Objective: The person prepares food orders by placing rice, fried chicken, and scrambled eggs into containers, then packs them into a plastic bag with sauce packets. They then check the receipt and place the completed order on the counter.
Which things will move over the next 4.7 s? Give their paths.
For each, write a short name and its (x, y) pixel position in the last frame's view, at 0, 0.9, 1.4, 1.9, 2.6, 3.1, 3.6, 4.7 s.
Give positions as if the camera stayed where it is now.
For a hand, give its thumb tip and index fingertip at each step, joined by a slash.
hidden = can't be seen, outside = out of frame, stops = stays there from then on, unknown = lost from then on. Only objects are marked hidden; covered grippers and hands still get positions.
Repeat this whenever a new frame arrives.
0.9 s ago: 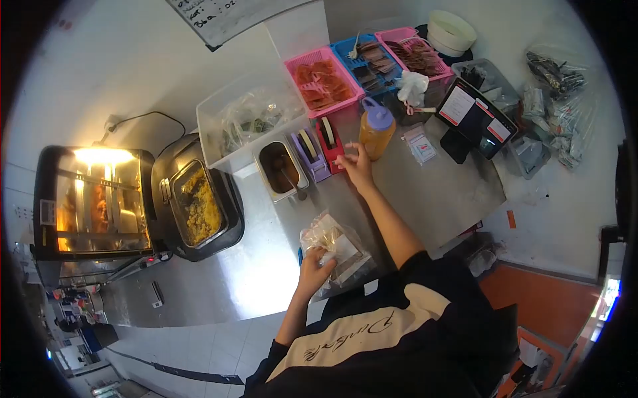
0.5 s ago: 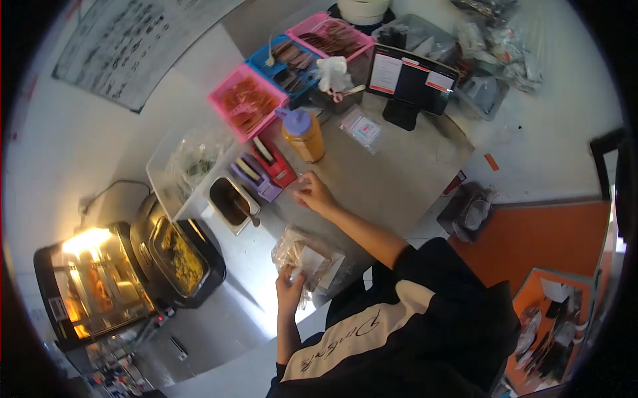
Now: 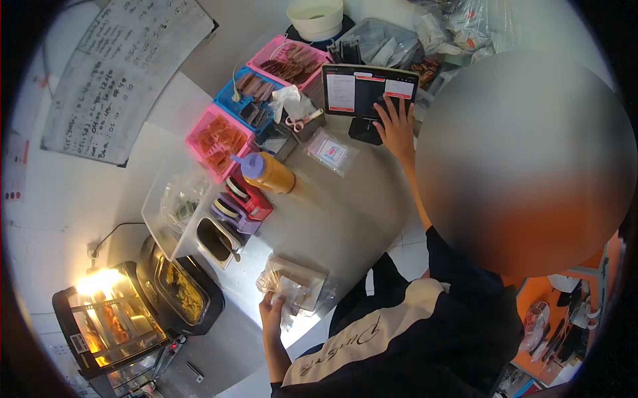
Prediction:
clear plastic bag with food box: (292, 287) (348, 295) (505, 342) (543, 338) (544, 336) (544, 336) (536, 328) (530, 328)
white paper receipt: hidden hidden hidden hidden hidden (565, 342) (539, 319) (542, 323)
left hand: (282, 298)/(282, 291) (343, 299)/(341, 297) (515, 325)/(516, 317) (549, 329)/(549, 326) (574, 337)/(575, 328) (570, 342)/(571, 336) (547, 288)/(548, 285) (534, 338)/(551, 312)
right hand: (376, 123)/(377, 105) (456, 304)/(466, 297) (508, 362)/(517, 364) unknown

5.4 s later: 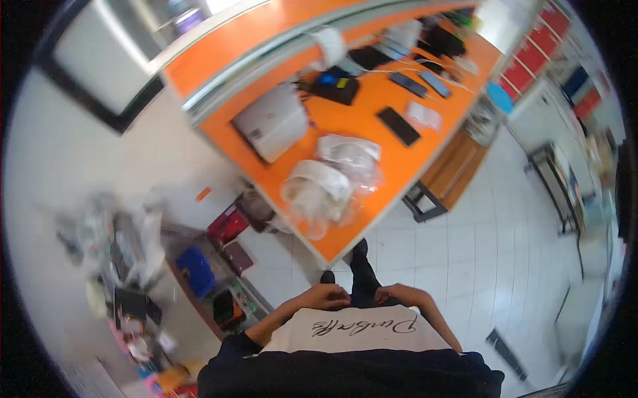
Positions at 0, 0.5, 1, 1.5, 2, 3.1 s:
left hand: (347, 302)/(349, 297) (409, 285)/(413, 284) (498, 258)/(490, 256) (537, 208)/(530, 205) (553, 173)/(545, 172) (523, 115)/(519, 118)
right hand: (384, 300)/(381, 297) (448, 306)/(441, 297) (491, 280)/(488, 274) (533, 223)/(532, 225) (551, 191)/(547, 188) (555, 146)/(554, 148)

